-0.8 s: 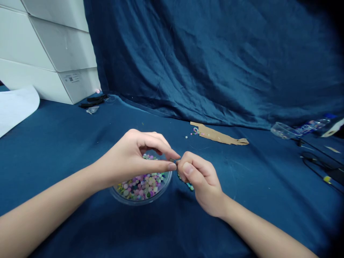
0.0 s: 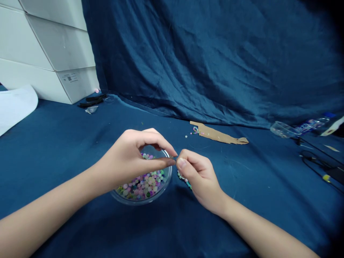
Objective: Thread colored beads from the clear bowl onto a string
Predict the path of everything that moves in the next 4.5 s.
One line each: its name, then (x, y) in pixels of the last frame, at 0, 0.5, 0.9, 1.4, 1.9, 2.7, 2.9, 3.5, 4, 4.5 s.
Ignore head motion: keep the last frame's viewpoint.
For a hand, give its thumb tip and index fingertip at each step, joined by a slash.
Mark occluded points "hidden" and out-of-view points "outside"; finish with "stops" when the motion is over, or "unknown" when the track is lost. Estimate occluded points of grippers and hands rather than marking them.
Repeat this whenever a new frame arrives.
string of colored beads: (185, 180) (185, 180) (185, 180) (185, 177) (184, 177) (187, 183) (187, 183) (190, 186) (187, 182) (186, 180)
left hand: (173, 162)/(175, 158) (174, 161)/(179, 161) (171, 160)/(178, 153) (161, 165)/(163, 167) (156, 172)/(160, 180) (175, 167)/(174, 160) (174, 170)/(177, 159) (173, 173)/(175, 162) (177, 169)/(175, 160) (177, 168)/(177, 156)
right hand: (175, 158)/(186, 178) (174, 157)/(184, 176) (176, 158)/(173, 163) (189, 148)/(184, 163) (186, 148)/(183, 165) (186, 160)/(185, 182) (185, 161)/(185, 184) (183, 162)/(184, 185) (179, 159)/(185, 179) (176, 157)/(174, 169)

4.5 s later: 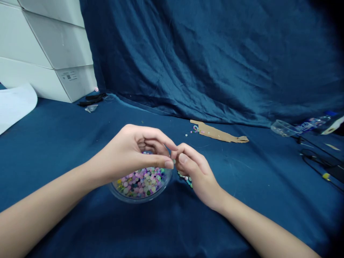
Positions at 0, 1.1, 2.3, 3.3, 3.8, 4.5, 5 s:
string of colored beads: (185, 178) (182, 176) (186, 184) (186, 185) (186, 184) (181, 179) (181, 178)
left hand: (176, 166)/(176, 154) (137, 183)/(142, 188) (161, 168)/(169, 162) (163, 171)/(165, 163) (162, 170)/(164, 162) (164, 165)/(167, 160) (166, 166)/(168, 161)
right hand: (176, 154)/(174, 167) (184, 148)/(182, 166) (180, 159)/(180, 180) (176, 163)/(177, 185) (177, 159)/(178, 180) (172, 156)/(182, 174) (171, 156)/(180, 174)

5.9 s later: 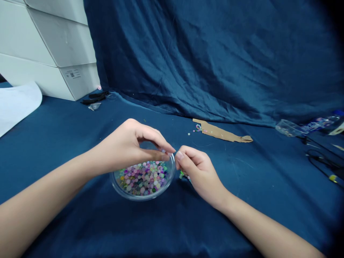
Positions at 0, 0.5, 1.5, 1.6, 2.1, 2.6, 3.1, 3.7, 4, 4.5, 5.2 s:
string of colored beads: (184, 176) (184, 176) (191, 184) (191, 184) (191, 182) (187, 178) (186, 177) (183, 174) (187, 174) (184, 177) (184, 180)
small pale blue bead: (163, 151) (165, 153) (168, 156) (168, 157) (168, 157) (169, 155) hidden hidden hidden hidden hidden
left hand: (168, 158)/(173, 154) (170, 158)/(171, 156) (169, 164)/(174, 159) (169, 164)/(174, 159) (170, 165)/(175, 159) (172, 161)/(180, 158) (170, 160)/(179, 155) (169, 160)/(176, 155) (149, 167)/(149, 173) (142, 171)/(145, 179) (165, 168)/(169, 162)
right hand: (174, 151)/(181, 170) (174, 152)/(181, 171) (183, 156)/(186, 180) (183, 156)/(185, 180) (179, 154)/(184, 176) (176, 150)/(182, 171) (173, 152)/(178, 172) (177, 156)/(174, 169) (183, 147)/(182, 164) (177, 149)/(178, 166) (180, 156)/(181, 175)

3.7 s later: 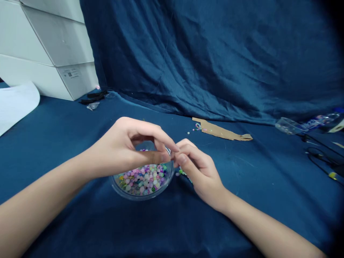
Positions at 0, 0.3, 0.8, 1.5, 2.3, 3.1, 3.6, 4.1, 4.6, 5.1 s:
string of colored beads: (183, 174) (187, 174) (184, 177) (184, 180) (185, 183) (180, 176) (180, 177) (184, 178) stops
left hand: (168, 161)/(175, 155) (148, 166)/(149, 173) (142, 171)/(145, 178) (165, 168)/(169, 162) (165, 168)/(169, 163) (167, 167)/(171, 163) (168, 164)/(173, 156) (158, 150)/(161, 154) (147, 159)/(144, 165) (149, 162)/(147, 163)
right hand: (177, 156)/(174, 169) (183, 147)/(182, 164) (176, 149)/(177, 166) (179, 156)/(181, 175) (177, 160)/(177, 178) (171, 155)/(180, 172) (172, 158)/(166, 158) (180, 150)/(179, 164) (178, 150)/(177, 165) (174, 152)/(175, 168)

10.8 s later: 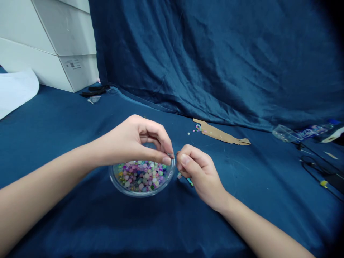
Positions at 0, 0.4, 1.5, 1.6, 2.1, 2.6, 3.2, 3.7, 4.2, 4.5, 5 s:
string of colored beads: (186, 179) (187, 180) (187, 180) (187, 180) (185, 178) (185, 176) (190, 169) (192, 171) (192, 173) (191, 173) (189, 176)
left hand: (170, 165)/(171, 158) (168, 164)/(170, 157) (169, 165)/(171, 158) (168, 166)/(171, 159) (169, 164)/(172, 160) (175, 165)/(182, 156) (141, 160)/(139, 163) (144, 161)/(140, 164) (153, 156)/(151, 160) (166, 157)/(168, 158) (166, 162)/(171, 159)
right hand: (179, 155)/(181, 171) (180, 158)/(179, 174) (180, 157)/(180, 174) (179, 157)/(180, 174) (174, 154)/(177, 171) (177, 157)/(171, 160) (198, 138)/(194, 155) (192, 141)/(188, 160) (187, 145)/(185, 164) (186, 150)/(187, 172) (182, 156)/(182, 178)

